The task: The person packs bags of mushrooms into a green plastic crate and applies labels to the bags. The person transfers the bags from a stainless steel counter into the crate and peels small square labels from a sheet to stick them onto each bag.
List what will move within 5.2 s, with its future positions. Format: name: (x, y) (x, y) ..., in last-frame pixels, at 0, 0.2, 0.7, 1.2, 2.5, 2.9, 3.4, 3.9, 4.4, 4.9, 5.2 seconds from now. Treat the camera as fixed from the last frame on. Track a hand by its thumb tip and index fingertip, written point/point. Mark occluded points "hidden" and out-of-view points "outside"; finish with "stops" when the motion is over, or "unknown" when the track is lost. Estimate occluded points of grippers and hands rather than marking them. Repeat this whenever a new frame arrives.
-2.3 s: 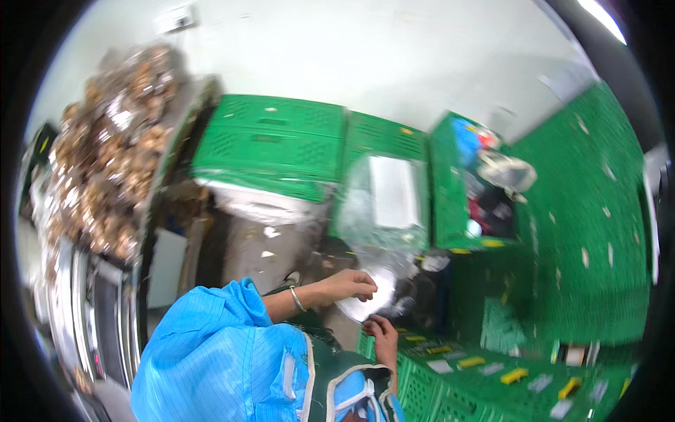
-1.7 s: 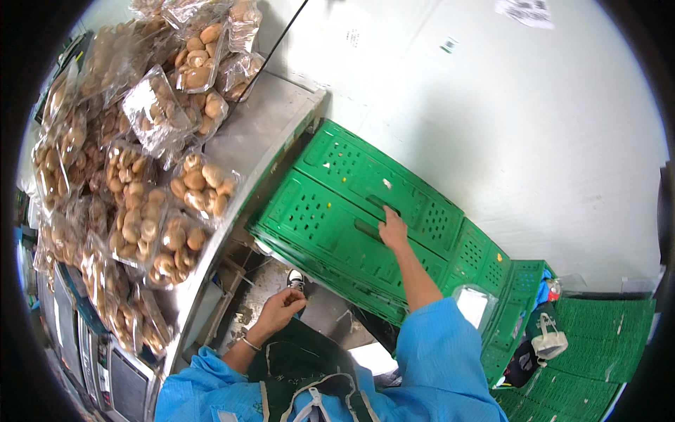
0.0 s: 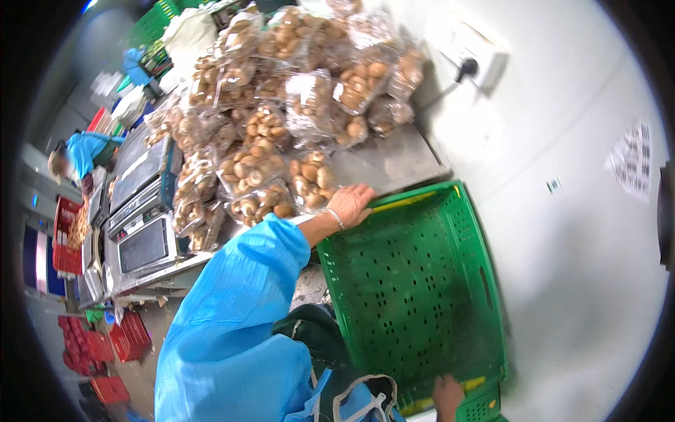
green plastic crate: (411, 290) (410, 307) (421, 314) stops
clear pack of mushrooms: (313, 179) (313, 179) (309, 193) (412, 255) (426, 249) stops
clear pack of mushrooms: (251, 169) (251, 169) (260, 189) (264, 176) (435, 283) stops
clear pack of mushrooms: (361, 84) (361, 84) (361, 84) (361, 84) (367, 138) (439, 321) (445, 317) stops
clear pack of mushrooms: (309, 103) (309, 103) (309, 103) (309, 103) (309, 103) (348, 172) (448, 362) (450, 355) (452, 349) stops
clear pack of mushrooms: (407, 72) (407, 72) (407, 72) (407, 72) (407, 72) (407, 72) (407, 72) (407, 72) (397, 120) (473, 370) (465, 368)
clear pack of mushrooms: (371, 32) (371, 32) (371, 32) (371, 32) (371, 32) (371, 32) (371, 32) (371, 32) (372, 77) (405, 250) (395, 290)
left hand: (366, 234)/(371, 223) (351, 232)/(359, 212) (250, 197)/(250, 166) (243, 195)/(256, 160) (304, 144)/(295, 119) (338, 174)/(369, 160) (427, 336)/(431, 331) (326, 133)/(312, 106) (363, 104)/(350, 72) (380, 219)/(395, 239) (388, 266)/(393, 284)
right hand: (430, 383)/(435, 387) (447, 370)/(449, 375) (317, 205)/(340, 200) (408, 266)/(422, 273) (366, 151)/(386, 147) (438, 330)/(442, 332) (460, 363)/(459, 360) (418, 237)/(426, 223) (394, 149)/(419, 138) (448, 374)/(469, 375) (449, 363)/(473, 364)

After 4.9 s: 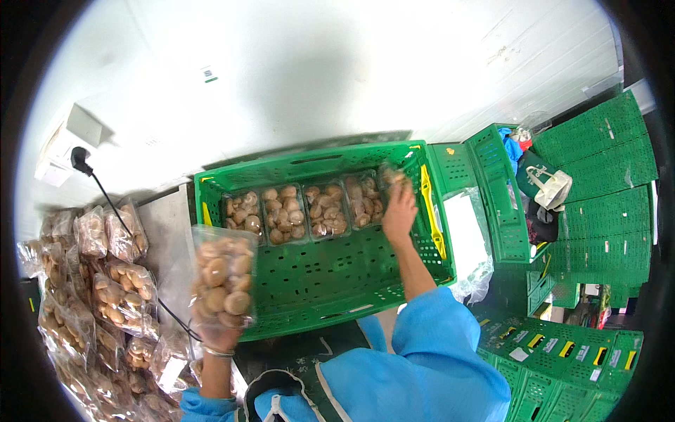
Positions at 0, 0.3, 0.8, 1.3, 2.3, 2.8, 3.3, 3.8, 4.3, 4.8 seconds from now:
clear pack of mushrooms: (224, 276) (273, 280) (268, 268) (264, 258) (278, 274) (274, 270) (258, 277) stops
clear pack of mushrooms: (215, 379) (215, 379) (215, 379) (215, 379) (215, 379) (215, 379) (218, 391) (271, 276) (287, 269) (299, 264)
clear pack of mushrooms: (171, 364) (171, 364) (171, 364) (171, 364) (171, 364) (171, 364) (149, 354) (146, 318) (304, 266) (327, 268)
left hand: (195, 289)/(216, 276) (249, 280)/(272, 272) (366, 227)/(369, 198) (361, 228)/(364, 203) (181, 369)/(166, 359) (180, 391)/(155, 383) (161, 367)/(141, 351) (147, 341)/(131, 322) (292, 273)/(283, 263) (293, 299)/(277, 281)
right hand: (391, 207)/(399, 186) (379, 205)/(387, 179) (394, 204)/(400, 177) (390, 202)/(393, 176) (300, 263)/(309, 252) (274, 256)/(277, 248) (222, 378)/(196, 370) (300, 287)/(295, 277) (340, 252)/(334, 251) (349, 249)/(352, 241)

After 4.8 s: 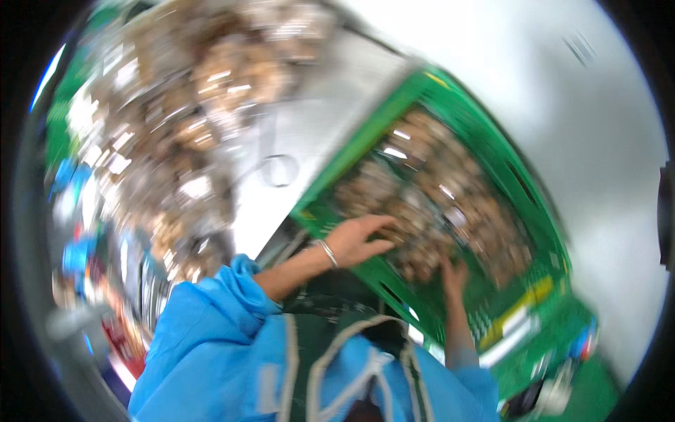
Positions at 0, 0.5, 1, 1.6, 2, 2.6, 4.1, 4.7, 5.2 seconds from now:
clear pack of mushrooms: (424, 251) hidden hidden (438, 259) stops
clear pack of mushrooms: (206, 199) (206, 199) (287, 189) (461, 296) (458, 290) (455, 289) (461, 295) stops
clear pack of mushrooms: hidden (170, 240) (177, 218) (256, 195) (253, 178) (480, 316) (482, 332) stops
bunch of green-printed label sheets: (497, 349) (497, 349) (497, 349) (497, 349) (497, 349) (497, 349) (497, 349) (483, 325) (478, 323)
left hand: (385, 247)/(389, 219) (200, 252)/(167, 227) (167, 246)/(167, 224) (254, 214)/(239, 171) (229, 192)/(250, 182) (447, 300)/(475, 288) (510, 83)/(514, 87) (449, 395)/(454, 388) (466, 348)/(463, 340)
right hand: (447, 255)/(452, 251) (241, 170)/(253, 162) (336, 214)/(350, 194) (468, 310)/(476, 306) (464, 291)/(477, 286) (475, 312)/(495, 315) (455, 355)/(457, 344) (458, 357)/(461, 361) (444, 366)/(452, 365)

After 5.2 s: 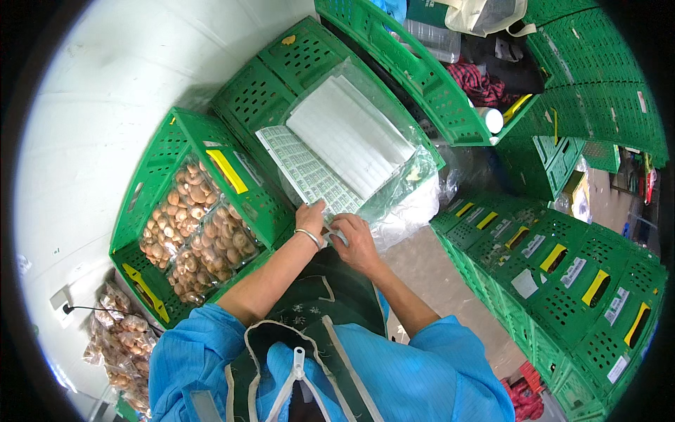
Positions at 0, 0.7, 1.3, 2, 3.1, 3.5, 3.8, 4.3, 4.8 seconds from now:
white sheet with two rows of labels: hidden hidden hidden (348, 134) (353, 134) (264, 155) (189, 248) (168, 303) (145, 301)
bunch of green-printed label sheets: (311, 171) (311, 175) (308, 160) (302, 165) (300, 171) (329, 152) (329, 152) (329, 152) hidden
left hand: (324, 198)/(322, 197) (320, 202)/(321, 198) (328, 191)/(313, 183) (325, 201)/(310, 192) (322, 202)/(294, 187) (257, 208)/(270, 190) (186, 275)/(187, 266) (176, 336)/(173, 323) (173, 341)/(171, 332)
right hand: (338, 236)/(337, 224) (384, 169)/(389, 168) (338, 219)/(337, 209) (363, 176)/(368, 172) (394, 154)/(401, 149) (311, 237)/(289, 226) (229, 223)/(220, 210) (162, 314)/(162, 312) (134, 311)/(133, 310)

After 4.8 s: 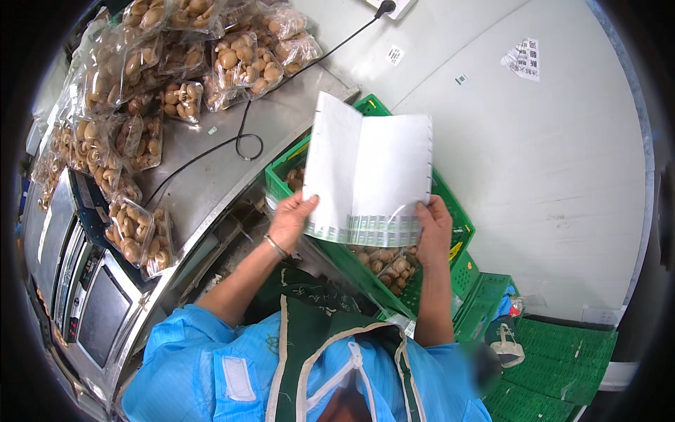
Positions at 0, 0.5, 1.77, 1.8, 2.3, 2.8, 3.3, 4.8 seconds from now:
white sheet with two rows of labels: (369, 174) (327, 175) (302, 228) (307, 228) (310, 235) (311, 222) (306, 224) (343, 215)
small square label: hidden hidden hidden hidden hidden hidden (309, 176) (360, 136)
left hand: (314, 197)/(321, 194) (264, 184)/(242, 155) (258, 188)/(265, 147) (263, 196)/(273, 151) (285, 196)/(284, 193) (293, 178)/(290, 179) (301, 175)/(295, 178) (308, 191)/(302, 193)
right hand: (417, 205)/(416, 202) (404, 204)/(407, 187) (387, 198)/(382, 206) (385, 198)/(380, 206) (380, 205)/(378, 208) (369, 190)/(368, 196) (315, 175)/(312, 171) (376, 165)/(377, 161)

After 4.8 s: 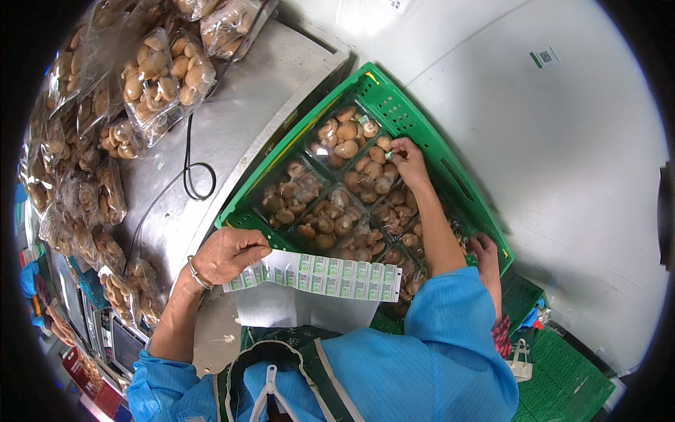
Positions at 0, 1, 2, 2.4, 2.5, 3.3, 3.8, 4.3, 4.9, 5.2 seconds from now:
white sheet with two rows of labels: (311, 293) (296, 288) (295, 306) (315, 307) (316, 309) (324, 311) (299, 311) (265, 311) (278, 288) (264, 297)
small square label: hidden hidden hidden (424, 209) (429, 197) (420, 186) (420, 186) hidden hidden hidden
small square label: hidden hidden hidden (419, 221) (431, 209) (441, 220) (441, 220) hidden hidden hidden
small square label: hidden hidden hidden (423, 246) (435, 229) (462, 246) (464, 248) hidden hidden hidden
left hand: (266, 253)/(261, 254) (278, 251)/(276, 244) (310, 242)/(300, 245) (322, 252)/(312, 252) (320, 257)/(311, 257) (310, 266)/(304, 268) (266, 275)/(265, 278) (230, 276)/(230, 274) (267, 265)/(265, 254) (271, 263)/(267, 256)
right hand: (392, 154)/(392, 148) (364, 247)/(366, 247) (330, 269)/(327, 266) (425, 216)/(424, 214) (431, 200)/(431, 202) (462, 241)/(462, 236) (405, 225)/(408, 216) (315, 174)/(307, 159) (317, 255)/(315, 252) (310, 255)/(303, 240)

